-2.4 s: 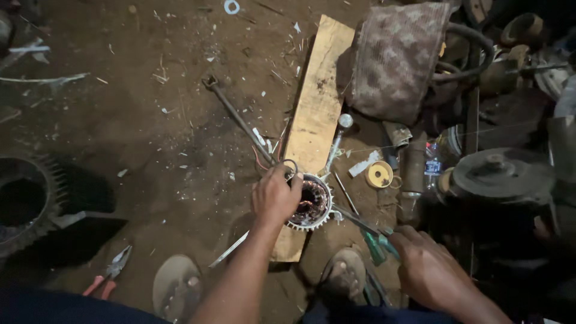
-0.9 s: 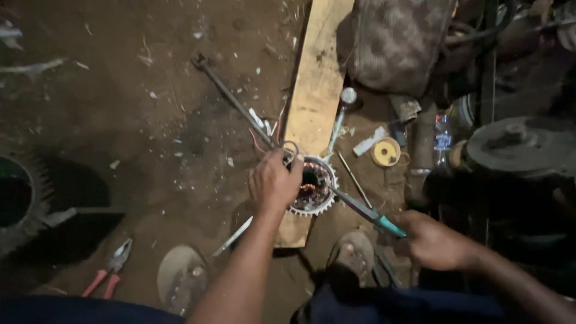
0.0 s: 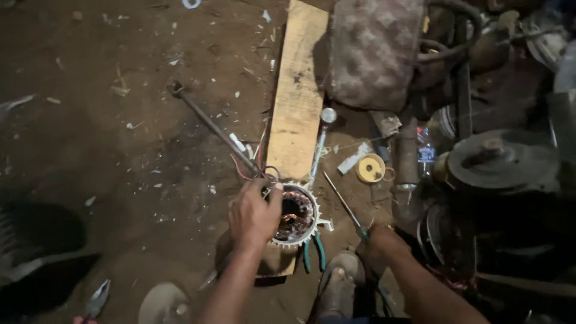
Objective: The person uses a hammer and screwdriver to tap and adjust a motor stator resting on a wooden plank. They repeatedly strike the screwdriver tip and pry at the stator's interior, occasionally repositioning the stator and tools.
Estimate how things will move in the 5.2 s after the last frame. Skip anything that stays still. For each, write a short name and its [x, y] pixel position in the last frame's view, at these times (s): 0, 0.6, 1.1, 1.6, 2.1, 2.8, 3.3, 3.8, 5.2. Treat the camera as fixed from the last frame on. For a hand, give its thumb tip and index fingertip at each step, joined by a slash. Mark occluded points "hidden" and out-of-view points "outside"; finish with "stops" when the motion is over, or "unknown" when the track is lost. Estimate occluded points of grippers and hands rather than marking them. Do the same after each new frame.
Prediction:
green-handled screwdriver: [355, 221] [428, 254] [231, 141] [227, 135] [293, 160] [286, 152] [255, 139] [288, 154] [337, 179]
metal-handled hammer: [323, 137] [323, 137] [323, 137] [326, 133] [348, 165] [458, 273] [331, 269] [379, 250] [449, 262]
left hand: [278, 185]/[265, 179] [401, 276]/[401, 222] [246, 127]/[254, 146] [234, 118]/[249, 118] [332, 152]/[330, 165] [331, 142]/[322, 167] [297, 140]/[294, 160] [332, 160]/[323, 173] [381, 201]/[359, 195]
right hand: [368, 248]/[373, 239] [466, 286]/[451, 256] [353, 189]/[354, 189] [320, 158]/[323, 158] [340, 169]/[336, 178] [414, 266]/[421, 252] [319, 261]/[329, 248] [364, 241]/[362, 236] [429, 252]/[412, 246]

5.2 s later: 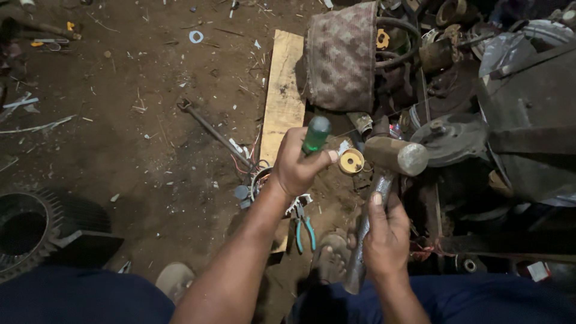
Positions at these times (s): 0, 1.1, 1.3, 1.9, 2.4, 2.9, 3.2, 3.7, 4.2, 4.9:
green-handled screwdriver: [309, 151] [317, 161] [317, 160] [286, 148] [288, 150] [292, 155] [285, 152] [272, 146] [282, 150] [293, 150]
metal-handled hammer: [382, 191] [410, 136] [420, 116] [463, 175] [459, 178] [399, 163] [357, 152] [461, 160] [449, 160] [431, 166]
left hand: [334, 156]/[321, 156] [335, 164]/[326, 162] [338, 162]/[335, 159] [313, 149]/[306, 152] [311, 151]/[305, 153] [315, 160]/[306, 163] [331, 163]/[327, 142] [296, 141]/[291, 140] [304, 144]/[299, 147] [315, 149]/[310, 155]
right hand: [377, 196]/[368, 195] [504, 137]/[548, 89] [375, 150]/[400, 100] [456, 187]/[455, 174] [451, 189]/[446, 182] [551, 91]/[565, 79] [372, 181]/[386, 162] [450, 166]/[446, 153] [440, 169]/[434, 160] [421, 176]/[419, 162]

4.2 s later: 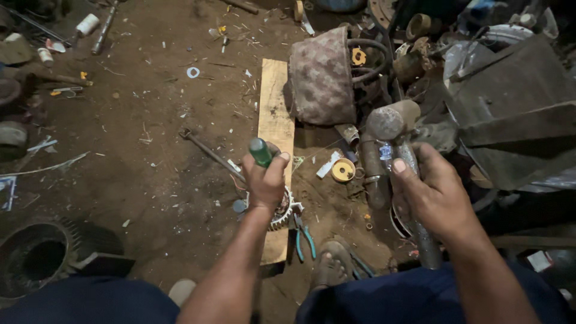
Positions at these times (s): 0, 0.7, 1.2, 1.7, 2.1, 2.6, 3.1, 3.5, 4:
green-handled screwdriver: [265, 162] [275, 161] [280, 156] [260, 142] [268, 153] [283, 148] [257, 131] [234, 116] [262, 137]
metal-handled hammer: [404, 155] [389, 161] [344, 49] [393, 146] [411, 147] [396, 119] [308, 148] [401, 146] [393, 148]
left hand: [283, 155]/[280, 158] [294, 158]/[291, 164] [300, 156]/[295, 160] [278, 137]/[276, 138] [287, 134]/[281, 150] [301, 132]/[294, 144] [296, 143]/[291, 139] [251, 97]/[252, 112] [279, 131]/[275, 139]
right hand: [396, 162]/[394, 156] [379, 170]/[381, 159] [322, 72]/[335, 46] [387, 160]/[395, 136] [403, 160]/[406, 145] [387, 131]/[390, 115] [321, 169]/[329, 140] [394, 157]/[398, 142] [386, 160]/[388, 146]

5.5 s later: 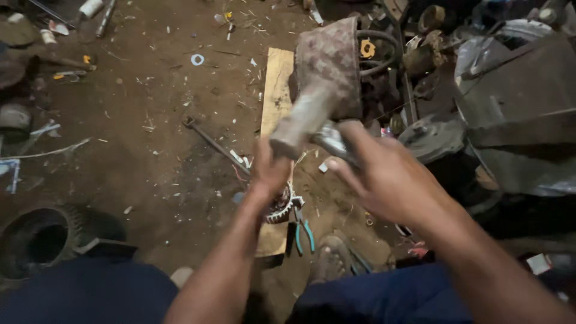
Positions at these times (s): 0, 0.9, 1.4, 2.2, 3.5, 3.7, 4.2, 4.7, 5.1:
green-handled screwdriver: hidden [262, 140] [277, 139] [236, 125] [276, 153] [276, 159] [224, 132] [249, 146] [255, 147]
metal-handled hammer: [328, 137] [383, 146] [391, 107] [390, 151] [422, 36] [298, 140] [404, 150] [397, 147] [394, 149]
left hand: [294, 134]/[290, 125] [283, 132]/[280, 141] [297, 139]/[293, 146] [256, 112]/[249, 115] [294, 144]/[285, 151] [294, 146]/[284, 149] [241, 117]/[233, 117] [265, 136]/[260, 141] [273, 138]/[266, 142]
right hand: [338, 164]/[345, 138] [377, 162]/[386, 141] [386, 128]/[388, 110] [382, 164]/[392, 144] [395, 72]/[426, 40] [307, 155]/[312, 128] [389, 157]/[401, 139] [386, 157]/[391, 143] [386, 162]/[390, 149]

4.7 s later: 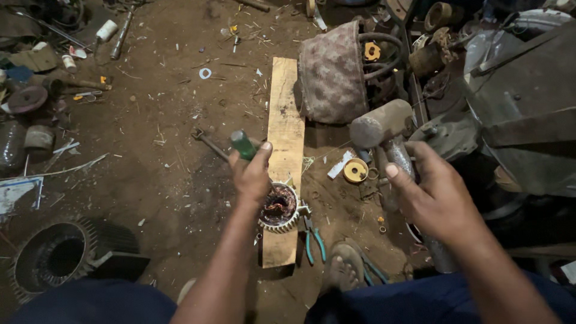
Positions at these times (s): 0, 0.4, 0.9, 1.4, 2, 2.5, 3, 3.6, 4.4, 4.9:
green-handled screwdriver: [252, 157] [257, 158] [266, 162] [268, 163] [219, 170] [219, 199] [351, 158] [358, 247] [366, 191] [350, 232]
metal-handled hammer: [398, 155] [396, 156] [444, 106] [442, 131] [347, 200] [353, 202] stops
left hand: [267, 147]/[263, 152] [275, 149]/[269, 152] [283, 152]/[277, 155] [288, 157]/[284, 162] [228, 169]/[216, 157] [236, 188]/[230, 179] [265, 156]/[252, 127] [278, 193]/[274, 180] [279, 203]/[271, 193] [275, 187]/[262, 175]
right hand: [386, 165]/[393, 149] [388, 170]/[393, 156] [423, 134]/[430, 109] [428, 156]/[437, 130] [350, 215]/[358, 208] [330, 212]/[332, 201] [389, 192]/[398, 178] [364, 266]/[362, 230] [378, 204]/[388, 192] [369, 241]/[370, 220]

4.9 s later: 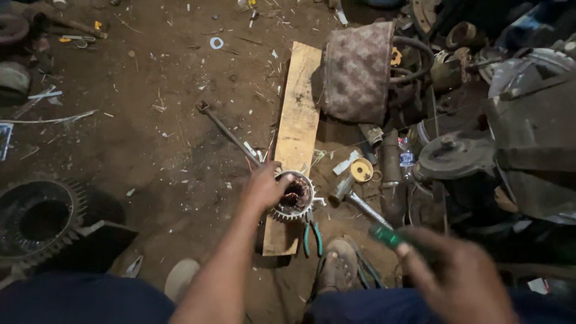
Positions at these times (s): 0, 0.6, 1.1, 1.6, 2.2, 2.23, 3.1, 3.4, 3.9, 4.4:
green-handled screwdriver: [378, 234] [315, 262] [308, 268] [308, 264] [302, 260] [303, 259] [336, 259] [320, 262] [291, 256] [303, 257]
left hand: [288, 177]/[274, 163] [282, 178]/[273, 182] [285, 180]/[279, 180] [283, 173]/[281, 175] [285, 160]/[279, 161] [286, 161]/[278, 163] [298, 191]/[279, 173] [298, 193]/[277, 173] [294, 190]/[274, 174] [292, 175]/[281, 161]
right hand: [400, 246]/[398, 225] [319, 310]/[340, 258] [299, 287]/[314, 274] [303, 286]/[311, 285] [295, 273]/[307, 261] [298, 275]/[309, 261] [343, 287]/[346, 257] [319, 283]/[337, 250] [278, 256]/[291, 253] [292, 273]/[293, 279]

